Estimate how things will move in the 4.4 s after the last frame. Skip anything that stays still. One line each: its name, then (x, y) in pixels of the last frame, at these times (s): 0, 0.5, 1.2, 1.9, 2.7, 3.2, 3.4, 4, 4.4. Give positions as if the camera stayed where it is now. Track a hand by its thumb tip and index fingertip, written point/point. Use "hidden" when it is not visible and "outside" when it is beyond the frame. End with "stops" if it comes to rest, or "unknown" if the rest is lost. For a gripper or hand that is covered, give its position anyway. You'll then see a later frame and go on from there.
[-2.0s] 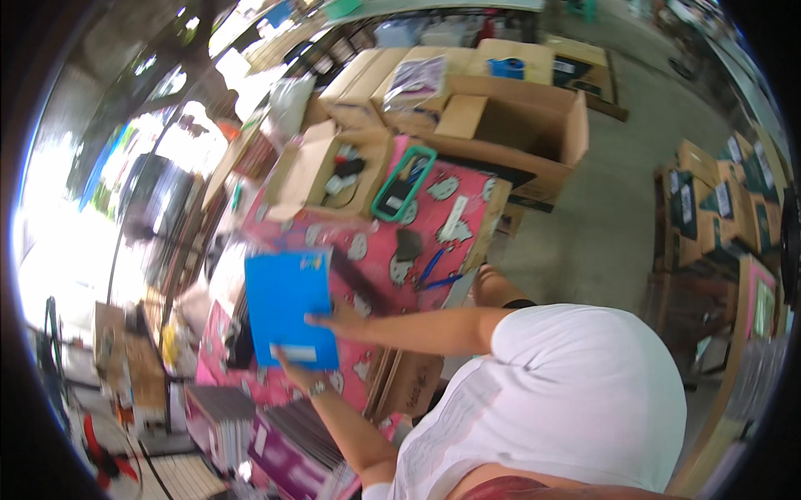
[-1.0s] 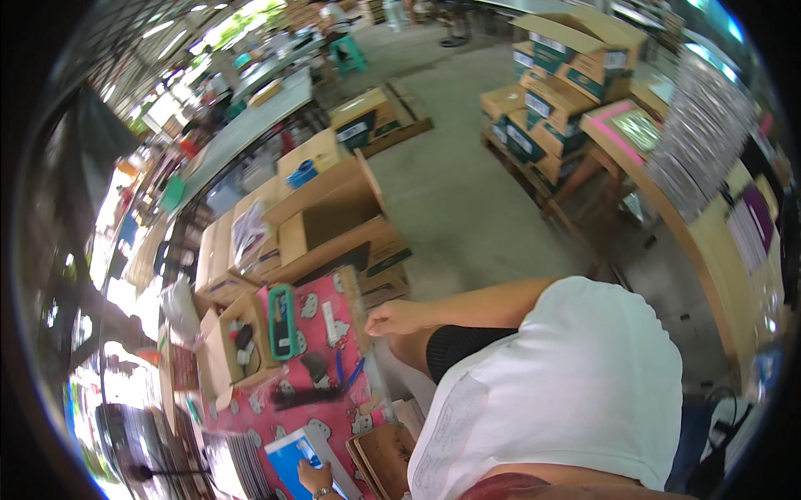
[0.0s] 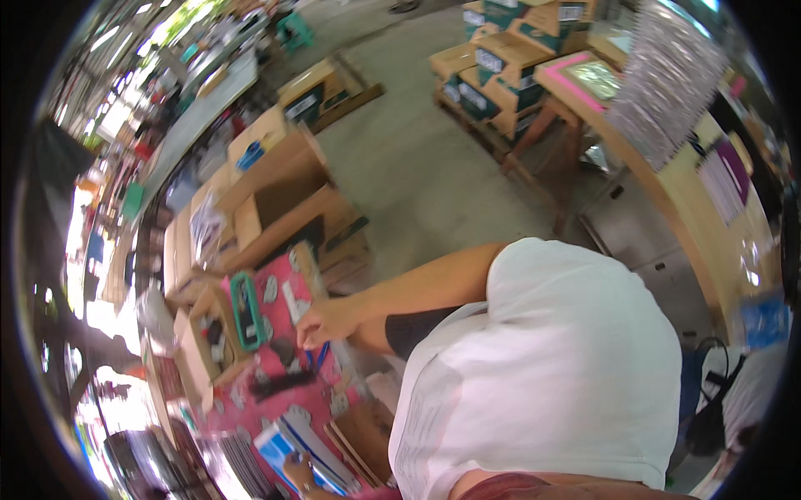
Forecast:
light blue notebook: (280, 455) (288, 463) (303, 459) (312, 473) (342, 466) stops
black spiral coil: hidden hidden hidden hidden hidden hidden hidden (312, 380) (329, 384)
left hand: (310, 455)/(297, 455) (301, 454)/(290, 452) (336, 440)/(322, 443) outside (350, 459)/(328, 483) (344, 416)/(336, 433) (342, 415)/(339, 431) (346, 432)/(333, 430) (350, 435)/(336, 432)
right hand: (308, 349)/(305, 347) (250, 418)/(279, 419) (297, 433)/(292, 422) (323, 435)/(309, 438) (364, 436)/(345, 418) (268, 375)/(269, 372) (279, 380)/(276, 376) (307, 386)/(296, 392) (337, 408)/(326, 417)

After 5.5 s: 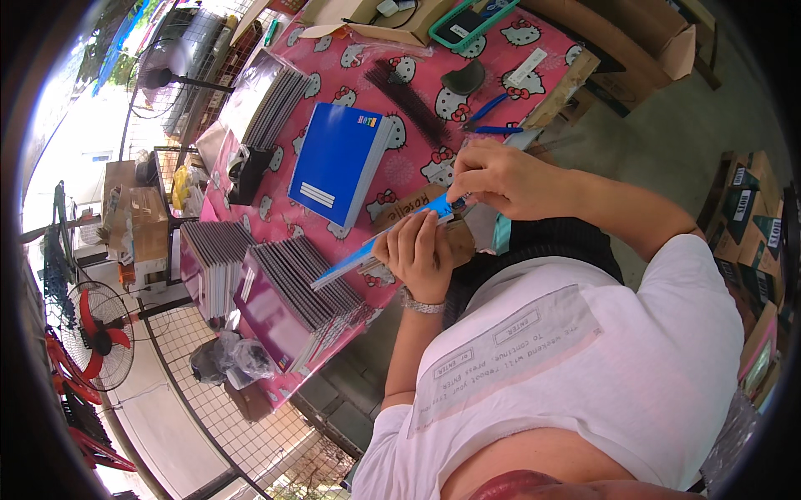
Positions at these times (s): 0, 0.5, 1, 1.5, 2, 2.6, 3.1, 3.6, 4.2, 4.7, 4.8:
black spiral coil: (501, 177) (479, 167) (481, 183) (508, 161) (488, 189) (488, 179) (495, 164) (488, 186) (477, 178) (461, 189) (449, 191)
dark green rubber pad: (463, 79) (463, 79) (463, 79) (464, 74) (526, 166) (402, 196) (444, 191) (424, 192) (421, 197) (390, 207) (380, 213)
left hand: (441, 223)/(435, 212) (433, 205)/(423, 197) (446, 207)/(435, 190) (443, 206)/(435, 196) (440, 211)/(432, 204) (422, 217)/(399, 214) (440, 217)/(411, 217) (436, 226)/(408, 221) (433, 222)/(407, 214) (422, 225)/(390, 221) (404, 234)/(372, 231)
right hand: (476, 200)/(462, 204) (475, 179)/(447, 190) (461, 187)/(444, 183) (445, 87)/(440, 65) (545, 137)/(513, 156) (413, 187)/(407, 192) (461, 198)/(427, 198) (450, 204)/(417, 205) (461, 200)/(416, 211) (429, 204)/(399, 201) (432, 200)/(387, 220)

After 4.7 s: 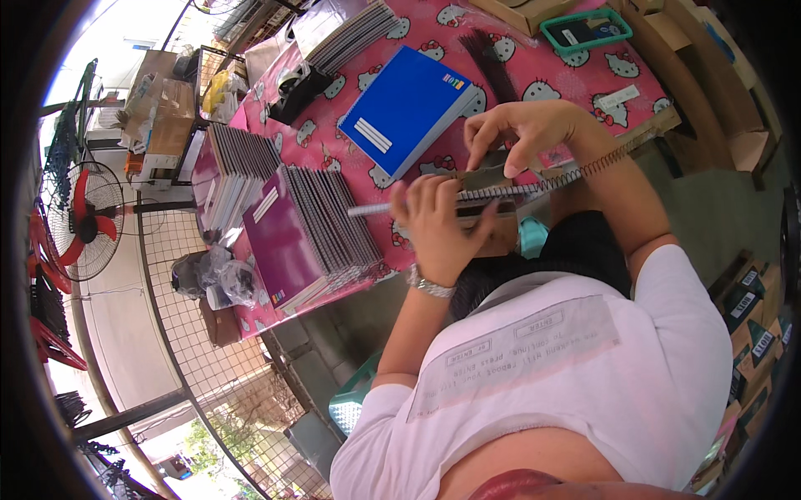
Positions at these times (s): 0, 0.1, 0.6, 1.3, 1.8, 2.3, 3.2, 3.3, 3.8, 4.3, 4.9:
light blue notebook: (432, 200) (434, 200) (436, 204) (453, 206) (452, 201) (462, 201) (465, 169) (453, 163) (442, 158) (445, 155) (278, 241)
black spiral coil: (544, 185) (545, 183) (528, 187) (526, 198) (503, 198) (495, 194) (451, 154) (421, 148) (416, 152) (414, 151) (301, 219)
dark green rubber pad: (486, 175) (494, 178) (453, 178) (426, 193) (401, 193) (403, 188) (543, 76) stops
blue-handled pliers: (578, 123) (578, 123) (578, 123) (578, 123) (578, 123) (578, 123) (578, 123) (559, 127) (442, 250) (427, 267) (523, 175)
left hand: (486, 204)/(457, 188) (463, 206)/(433, 192) (442, 213)/(412, 202) (438, 217)/(407, 206) (426, 215)/(396, 202) (416, 215)/(396, 202) (391, 196)/(378, 196) (375, 206)/(366, 212) (386, 222)/(373, 218) (388, 230)/(381, 223) (264, 302)/(259, 299)
right hand: (514, 187)/(474, 172) (531, 185)/(467, 187) (470, 193)/(440, 179) (462, 188)/(413, 205) (430, 197)/(403, 197) (434, 198)/(404, 194) (547, 97)/(546, 68) (556, 126)/(560, 92) (453, 246)/(440, 206) (422, 250)/(418, 255) (547, 96)/(551, 78)

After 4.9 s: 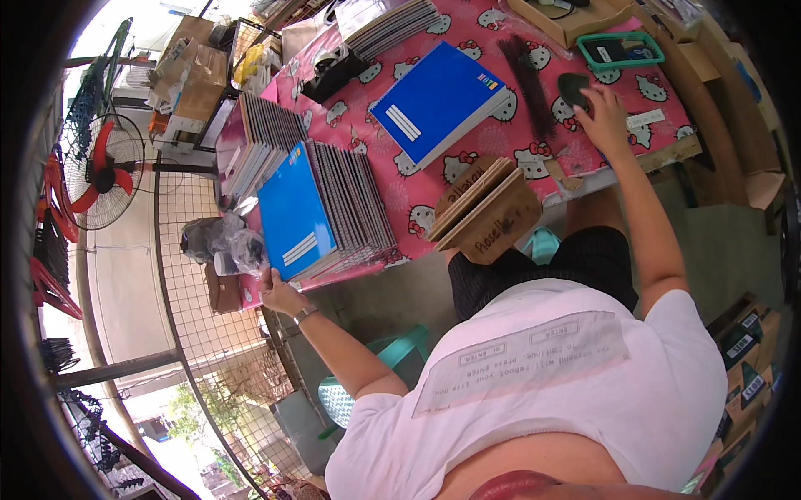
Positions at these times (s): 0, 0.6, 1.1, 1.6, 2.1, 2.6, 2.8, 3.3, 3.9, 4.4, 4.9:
dark blue notebook: (437, 102) (439, 97) (437, 90) (433, 91) (427, 93) (426, 88) (426, 82) (456, 186) (455, 170) (448, 162) (457, 173)
blue-handled pliers: (555, 175) (607, 136) stops
left hand: (272, 269)/(267, 265) (322, 181)/(318, 170) (423, 142)/(404, 134) (419, 134)/(410, 119) (429, 115)/(413, 112) (377, 111)/(379, 114) (399, 110)/(392, 93) (421, 235)/(414, 222) (501, 175)/(503, 142) (523, 153)/(505, 149) (522, 166)/(511, 154)
right hand: (578, 108)/(585, 91) (477, 82)/(487, 83) (480, 77)/(480, 76) (482, 79)/(483, 83) (474, 80)/(486, 77) (470, 84)/(483, 70) (480, 78)/(497, 49) (502, 166)/(496, 138) (528, 147)/(522, 146) (521, 72)/(523, 57) (560, 152)/(545, 136)

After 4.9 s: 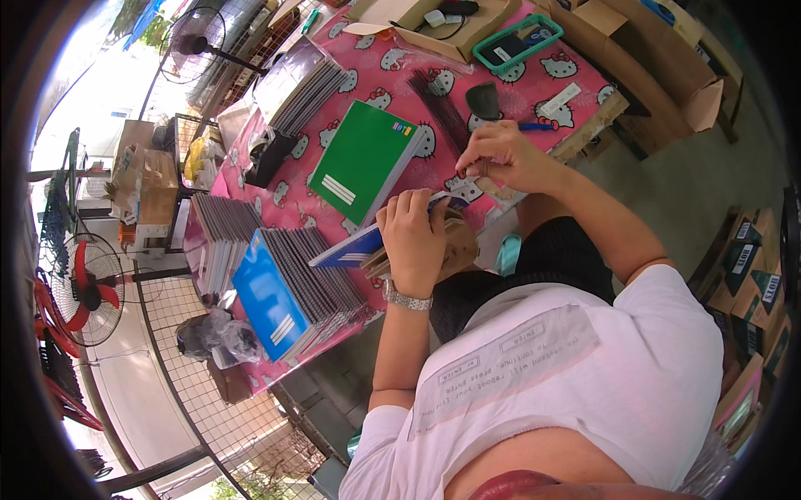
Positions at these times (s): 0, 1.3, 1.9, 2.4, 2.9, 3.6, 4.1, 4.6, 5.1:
dark blue notebook: (369, 241) (379, 242) (373, 244) (365, 243) (377, 241) (390, 232) (390, 240) (387, 233) (408, 229)
black spiral coil: (488, 169) (499, 172) (504, 187) (477, 149) (488, 163) (491, 177) (482, 186) (479, 178) (470, 201)
dark green rubber pad: (483, 101) (478, 97) (534, 139) (450, 144) (449, 167) (414, 183) (413, 197) (397, 197) (375, 201)
left hand: (444, 201)/(430, 194) (446, 199)/(435, 190) (453, 210)/(440, 204) (443, 199)/(428, 192) (439, 209)/(410, 209) (414, 227)/(389, 224) (411, 237)/(378, 235) (407, 235)/(377, 230) (403, 239)/(374, 230)
right hand: (477, 173)/(457, 165) (475, 125)/(475, 109) (547, 113)/(508, 125) (466, 115)/(420, 135) (458, 171)/(426, 189) (440, 210)/(419, 209) (438, 218)/(407, 221) (441, 214)/(403, 232) (405, 223)/(384, 214)

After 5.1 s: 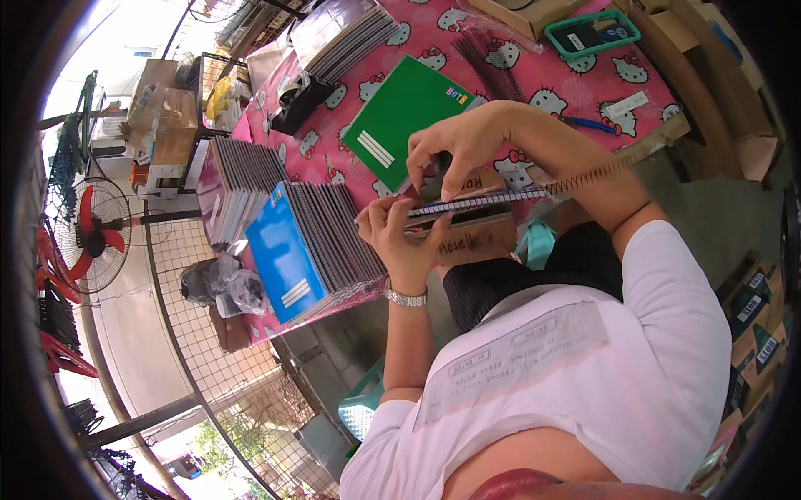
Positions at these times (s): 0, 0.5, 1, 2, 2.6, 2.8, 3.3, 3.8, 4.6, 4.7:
dark blue notebook: (451, 207) (460, 202) (481, 200) (485, 170) (490, 167) (491, 162) (369, 223) (291, 242) (283, 245) (282, 249)
green notebook: (403, 117) (403, 117) (403, 117) (403, 117) (403, 117) (403, 117) (403, 117) (403, 117) (396, 124) (390, 129)
black spiral coil: (526, 194) (509, 193) (520, 197) (476, 145) (474, 140) (472, 135) (365, 208) (314, 229) (308, 229) (304, 235)
dark green rubber pad: (433, 181) (416, 188) (438, 202) (573, 86) stops
blue-handled pliers: (587, 124) (587, 124) (587, 124) (580, 137) (411, 261) (419, 249) (510, 215) (589, 153) stops
left hand: (444, 218)/(413, 203) (418, 215)/(389, 204) (425, 216)/(411, 205) (397, 186)/(393, 181) (400, 196)/(395, 183) (403, 194)/(398, 184) (281, 257)/(256, 252) (268, 195)/(258, 170) (279, 248)/(264, 246) (275, 254)/(260, 252)
right hand: (452, 204)/(428, 188) (435, 204)/(402, 205) (459, 215)/(422, 212) (578, 144)/(582, 115) (435, 254)/(417, 208) (442, 244)/(424, 204) (525, 225)/(505, 177) (459, 80)/(470, 65) (445, 93)/(457, 87) (438, 93)/(449, 86)

